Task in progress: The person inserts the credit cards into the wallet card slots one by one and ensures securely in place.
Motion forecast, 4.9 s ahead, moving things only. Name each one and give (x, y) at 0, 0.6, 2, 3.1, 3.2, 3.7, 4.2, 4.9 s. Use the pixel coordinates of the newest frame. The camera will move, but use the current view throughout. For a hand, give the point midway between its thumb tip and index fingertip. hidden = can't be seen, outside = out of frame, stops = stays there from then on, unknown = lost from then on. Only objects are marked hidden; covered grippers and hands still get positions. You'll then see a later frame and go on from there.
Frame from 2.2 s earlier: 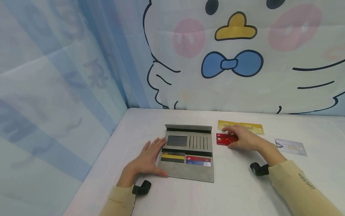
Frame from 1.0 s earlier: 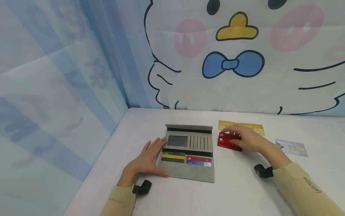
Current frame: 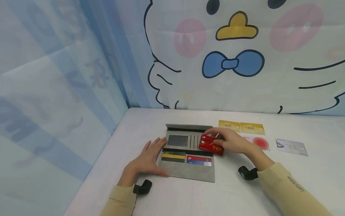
red VIP card: (211, 145) (200, 148) (199, 151) stops
right hand: (209, 138) (197, 141) (196, 148) stops

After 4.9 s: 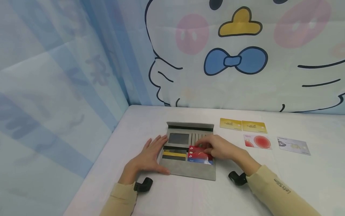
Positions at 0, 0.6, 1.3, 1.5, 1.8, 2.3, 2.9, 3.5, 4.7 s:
right hand: (200, 148) (199, 151) (200, 151) (200, 151) (201, 148) (210, 142) (229, 137) (245, 136) (261, 142)

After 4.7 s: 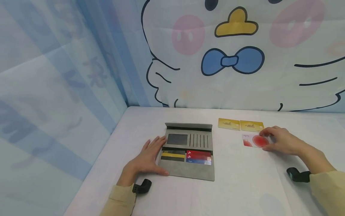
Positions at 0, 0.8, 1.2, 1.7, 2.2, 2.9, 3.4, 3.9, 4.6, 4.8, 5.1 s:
white card with red circle: (256, 141) (256, 141) (255, 141) (243, 140) (228, 140) (209, 139) (202, 140) (201, 140) (195, 140) (194, 140) (191, 140)
right hand: (259, 141) (258, 140) (257, 139) (245, 138) (230, 139) (212, 139) (204, 140) (203, 139) (203, 139) (203, 139) (200, 139)

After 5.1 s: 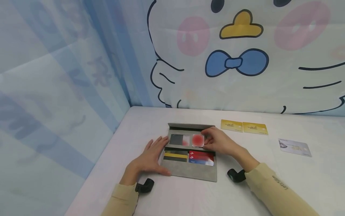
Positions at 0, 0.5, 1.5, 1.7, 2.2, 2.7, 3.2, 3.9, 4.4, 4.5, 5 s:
right hand: (202, 140) (200, 140) (198, 140) (200, 139) (211, 139) (230, 138) (252, 137) (278, 140) (296, 144) (297, 145) (299, 148)

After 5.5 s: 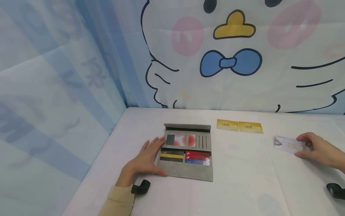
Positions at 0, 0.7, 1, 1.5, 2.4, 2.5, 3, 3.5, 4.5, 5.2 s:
silver card: (289, 145) (285, 143) (277, 142) (254, 142) (220, 140) (217, 140) (209, 141) (207, 140) (203, 140) (200, 141)
right hand: (295, 146) (288, 144) (279, 142) (258, 141) (225, 140) (222, 140) (213, 140) (211, 140) (208, 140) (204, 140)

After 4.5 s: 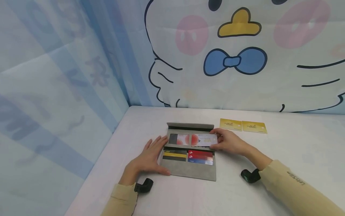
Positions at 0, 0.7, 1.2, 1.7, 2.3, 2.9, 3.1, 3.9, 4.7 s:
right hand: (211, 140) (207, 140) (211, 141) (204, 140) (203, 140) (202, 140) (204, 140) (234, 128) (258, 127)

